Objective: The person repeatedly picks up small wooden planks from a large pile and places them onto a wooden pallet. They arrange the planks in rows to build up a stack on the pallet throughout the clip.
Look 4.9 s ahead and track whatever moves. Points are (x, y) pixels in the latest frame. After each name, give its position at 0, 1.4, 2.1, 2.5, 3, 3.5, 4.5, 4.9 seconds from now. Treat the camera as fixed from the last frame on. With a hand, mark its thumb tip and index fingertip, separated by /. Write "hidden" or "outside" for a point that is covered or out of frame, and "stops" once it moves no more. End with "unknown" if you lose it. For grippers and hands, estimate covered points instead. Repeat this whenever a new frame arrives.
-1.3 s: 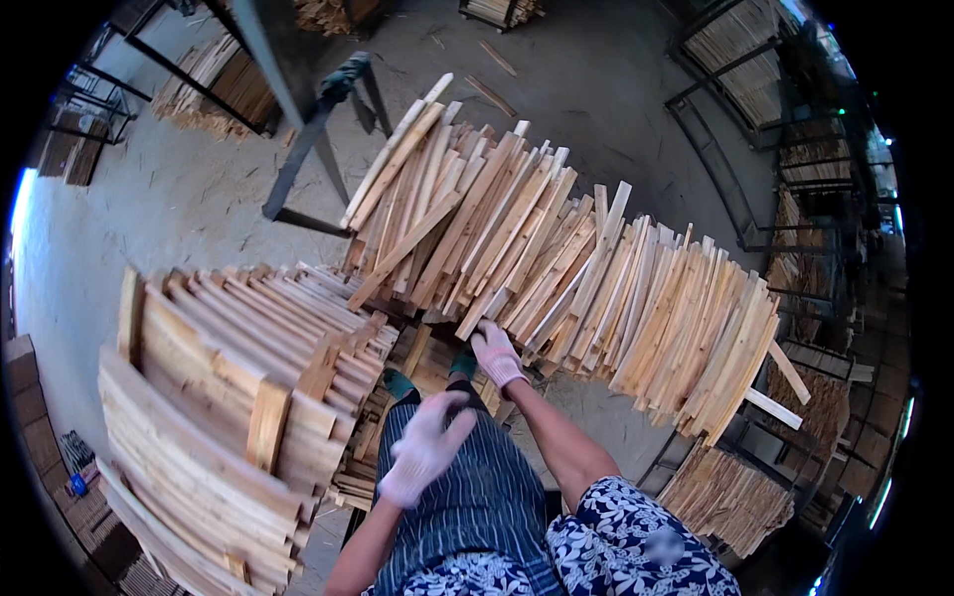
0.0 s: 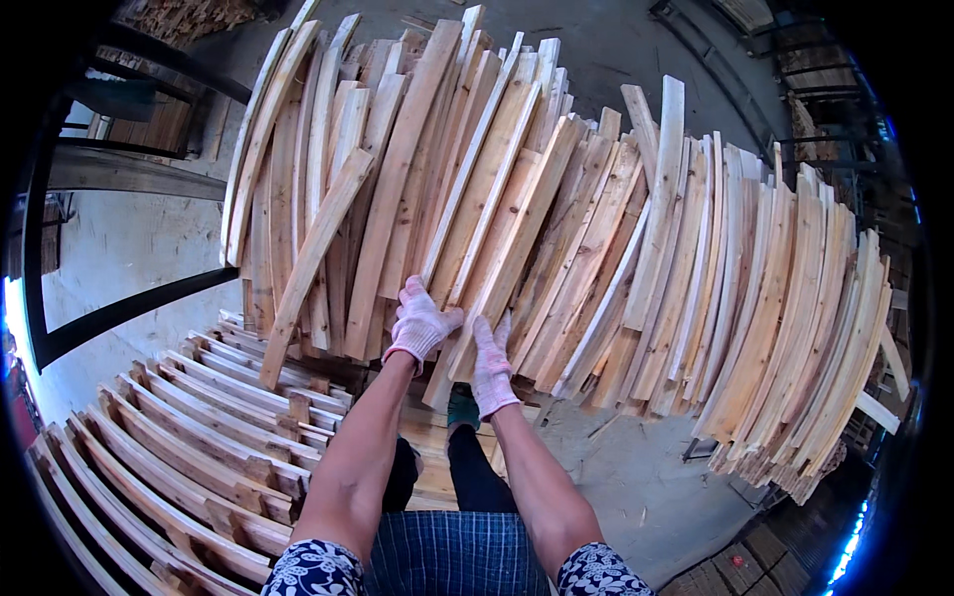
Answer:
small bundle of wooden planks: (492, 216) outside (456, 566) (410, 483) outside hidden hidden hidden
left hand: (457, 315)/(410, 280) (614, 573)/(618, 521) (517, 541)/(532, 510) (421, 401)/(462, 391) outside/(501, 556) unknown
right hand: (482, 324)/(489, 308) (675, 572)/(652, 499) (519, 516)/(554, 435) (426, 425)/(446, 398) outside/(580, 549) unknown

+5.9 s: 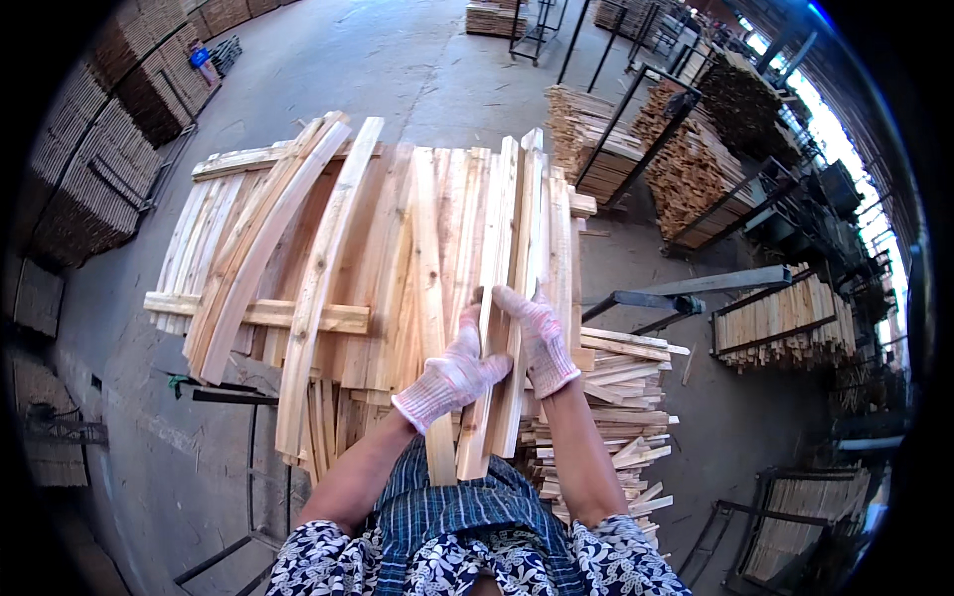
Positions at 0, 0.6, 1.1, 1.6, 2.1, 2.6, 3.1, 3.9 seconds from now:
small bundle of wooden planks: (499, 291) (542, 282) (504, 273) stops
thin pale wooden slat: hidden (593, 282) (585, 281) (548, 247) (161, 247) (174, 275) stops
long knotty wooden plank: (432, 313) (432, 313) (432, 313) (432, 313) (432, 313) (425, 298) (319, 264) (388, 243)
long pale wooden plank: (317, 268) (317, 268) (317, 268) (317, 268) (317, 268) (317, 268) (317, 277) (388, 250)
pair of tan wooden planks: (268, 238) (268, 238) (268, 238) (268, 238) (268, 238) (262, 251) (243, 244) (198, 293)
left hand: (513, 356)/(477, 301) (579, 342)/(557, 302) (532, 417)/(535, 367) (557, 376)/(529, 325) (166, 303)/(148, 273) (259, 257)/(260, 227) (242, 249)/(233, 212) (199, 290)/(179, 258)
right hand: (498, 290)/(502, 274) (575, 289)/(608, 265) (576, 284)/(583, 271) (547, 266)/(550, 242) (574, 310)/(597, 291) (416, 294)/(434, 257) (320, 250)/(337, 208) (474, 277)/(442, 252)

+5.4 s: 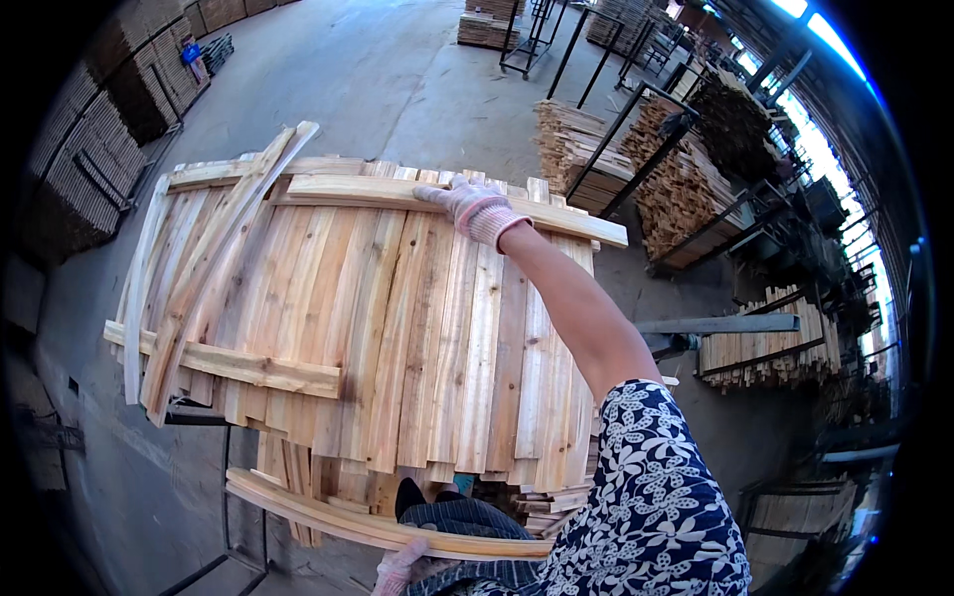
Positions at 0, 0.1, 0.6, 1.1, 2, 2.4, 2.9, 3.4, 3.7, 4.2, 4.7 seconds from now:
long knotty wooden plank: (455, 201) (457, 200) (430, 191) (459, 185) stops
long pale wooden plank: (455, 209) (457, 207) (431, 199) (458, 193) stops
pair of tan wooden planks: (380, 532) (384, 532) (412, 488) (419, 469) (423, 508) (441, 477) (386, 400) (422, 416) (405, 414) (396, 412) (463, 394)
few narrow wooden slats: (212, 256) (212, 256) (212, 256) (212, 256) (212, 256) (212, 256) (212, 256) (212, 256) (212, 256) (203, 275) (254, 259)
left hand: (418, 541)/(427, 536) (419, 539)/(428, 534) (423, 491)/(442, 487) (444, 481)/(448, 472) (457, 508)/(462, 501) (477, 486)/(487, 479) (363, 448)/(360, 438) (330, 441)/(332, 441) (266, 351)/(252, 325) (203, 292)/(197, 249) (262, 275)/(265, 238)
right hand: (430, 205)/(425, 190) (437, 204)/(420, 191) (550, 249)/(550, 211) (582, 342)/(601, 322) (587, 344)/(590, 333) (585, 351)/(601, 321) (485, 445)/(452, 423) (480, 430)/(445, 412) (480, 447)/(459, 414) (515, 457)/(508, 424) (518, 493)/(524, 468)

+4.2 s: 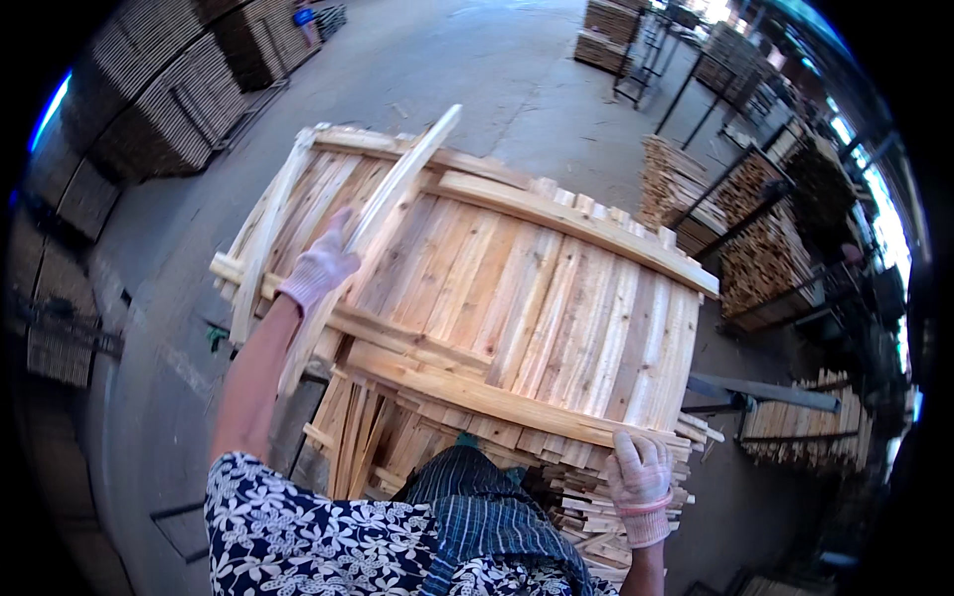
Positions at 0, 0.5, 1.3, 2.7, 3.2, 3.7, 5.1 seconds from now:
pair of tan wooden planks: (514, 405) (577, 401) stops
few narrow wooden slats: (358, 238) (442, 246) (663, 449) hidden hidden hidden hidden
handful of light wooden planks: hidden hidden hidden (626, 546) (647, 482) (621, 496) (547, 298)
thin white-edged wooden slat: hidden hidden (623, 528) (623, 528) (617, 526) (599, 546) (629, 543)
left hand: (351, 254)/(349, 211) (430, 257)/(434, 222) (614, 555)/(634, 547) (593, 551)/(598, 538) (597, 481)/(609, 467) (581, 489)/(588, 474) (522, 335)/(523, 290)
right hand: (612, 462)/(619, 433) (606, 492)/(619, 471) (531, 582)/(535, 576) (544, 523)/(556, 535) (572, 539)/(585, 549) (563, 541)/(567, 544) (586, 543)/(584, 542)

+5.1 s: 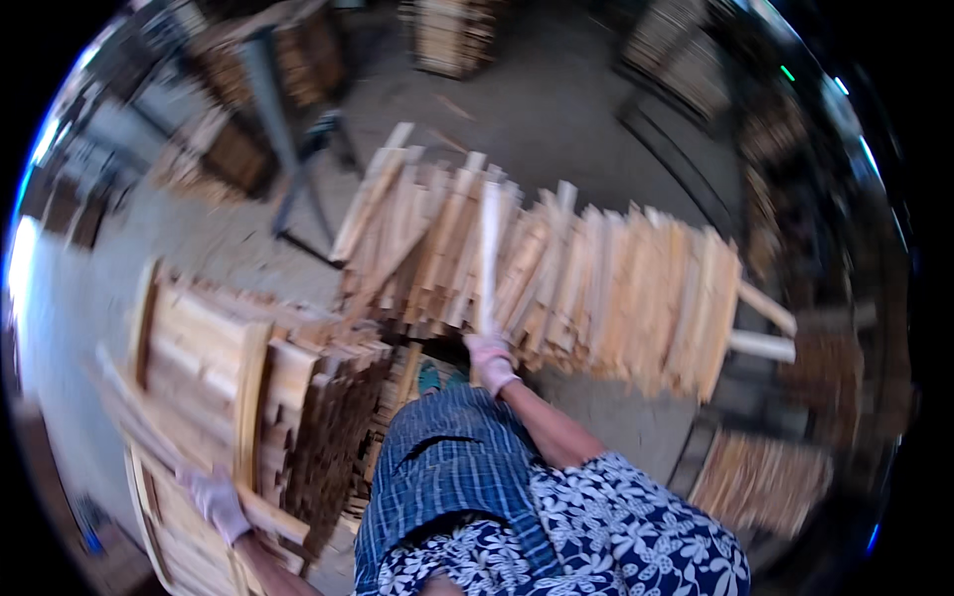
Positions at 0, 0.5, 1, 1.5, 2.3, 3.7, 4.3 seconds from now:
thin white-edged wooden slat: (489, 268) (494, 316) (656, 331) (715, 314) hidden hidden hidden
large bundle of wooden planks: (689, 305) (689, 305) (689, 305) (689, 305) (690, 331) (664, 304) (653, 313)
flat yellowish wooden plank: hidden hidden hidden hidden hidden (666, 278) (632, 294)
left hand: (217, 474)/(186, 476) (367, 366)/(379, 320) (535, 412)/(542, 390) (652, 349)/(633, 333) (683, 335)/(652, 326) (657, 320)/(636, 318) (647, 302)/(637, 306)
right hand: (466, 343)/(470, 340) (484, 393)/(503, 373) (620, 388)/(642, 381) (700, 357)/(712, 357) (694, 394)/(691, 393) (642, 342)/(669, 342) (663, 357)/(663, 358)

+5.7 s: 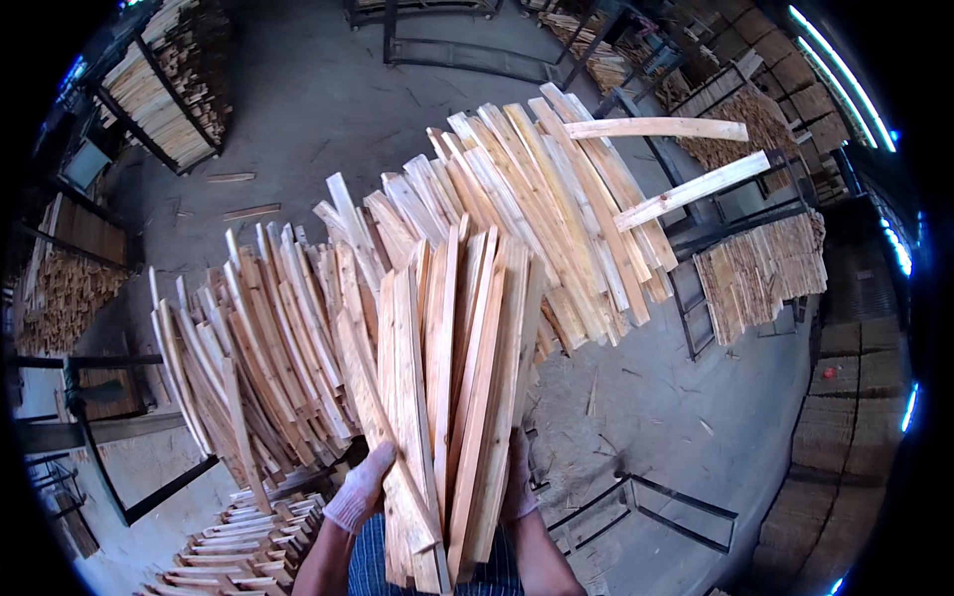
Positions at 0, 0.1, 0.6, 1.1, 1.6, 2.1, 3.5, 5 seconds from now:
large bundle of wooden planks: (455, 395) (440, 425) (350, 459) hidden hidden hidden hidden hidden
flat yellowish wooden plank: (385, 440) (370, 468) (258, 543) hidden hidden hidden hidden hidden
left hand: (389, 442)/(401, 448) (374, 472)/(390, 472) outside/(318, 525) unknown
right hand: (523, 433)/(489, 429) (512, 452)/(480, 447) (479, 488)/(435, 447) unknown

